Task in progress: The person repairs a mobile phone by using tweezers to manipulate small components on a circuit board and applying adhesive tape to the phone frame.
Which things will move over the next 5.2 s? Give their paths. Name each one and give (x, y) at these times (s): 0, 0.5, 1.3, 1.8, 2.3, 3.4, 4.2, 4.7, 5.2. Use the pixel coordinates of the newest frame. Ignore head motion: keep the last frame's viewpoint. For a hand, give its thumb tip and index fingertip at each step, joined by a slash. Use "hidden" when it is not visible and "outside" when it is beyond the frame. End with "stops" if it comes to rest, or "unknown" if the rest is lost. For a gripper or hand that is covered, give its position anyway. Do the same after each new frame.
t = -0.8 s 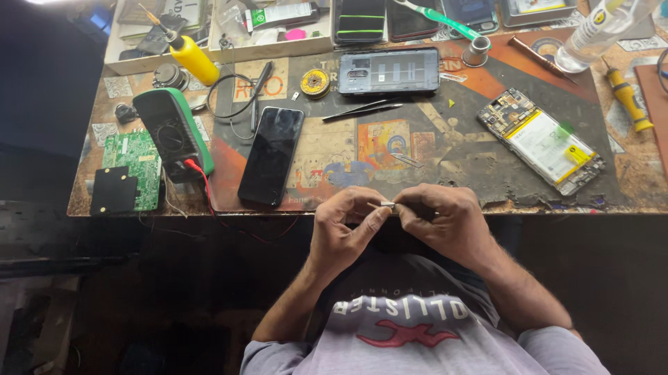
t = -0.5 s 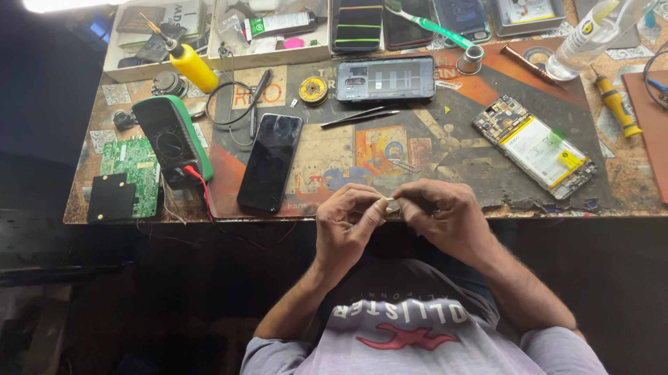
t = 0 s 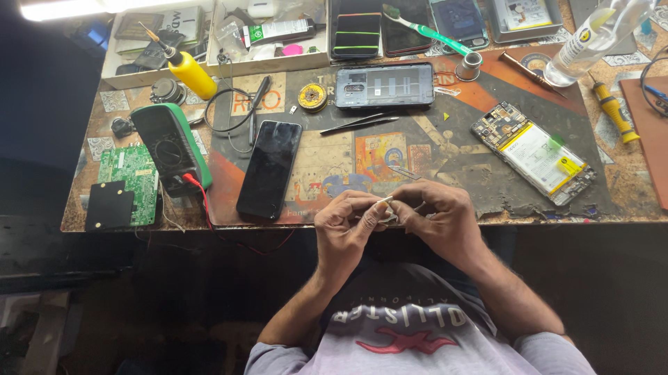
small thin adhesive tape strip: (385, 199) (383, 198) (392, 201) (394, 202) (397, 204) (404, 203) (423, 176) (433, 170) (428, 177)
left hand: (380, 207)/(384, 202) (379, 206)/(382, 201) (388, 208)/(390, 200) (385, 213)/(387, 199) (394, 208)/(392, 200) (401, 210)/(395, 199) (378, 189)/(376, 181) (368, 179)/(363, 169) (371, 179)/(364, 175)
right hand: (397, 206)/(395, 195) (431, 180)/(429, 193) (402, 205)/(399, 197) (407, 205)/(405, 200) (406, 206)/(404, 200) (405, 208)/(410, 195) (438, 176)/(425, 179) (444, 170)/(429, 169) (441, 176)/(432, 176)

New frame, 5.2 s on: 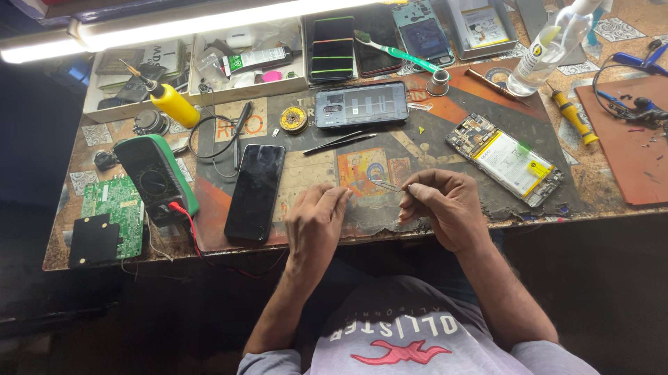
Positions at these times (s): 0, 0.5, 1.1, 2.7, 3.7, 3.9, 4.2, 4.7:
small thin adhesive tape strip: (404, 189) (401, 194) (400, 202) hidden (397, 174) (395, 185) (367, 193) (367, 191)
left hand: (350, 194)/(343, 190) (339, 190)/(334, 180) (338, 186)/(326, 181) unknown
right hand: (416, 187)/(407, 187) (412, 196)/(406, 193) (409, 200)/(404, 195) (394, 204)/(390, 200) (405, 174)/(406, 166) (400, 184)/(400, 177) (373, 196)/(372, 186) (372, 194)/(371, 186)

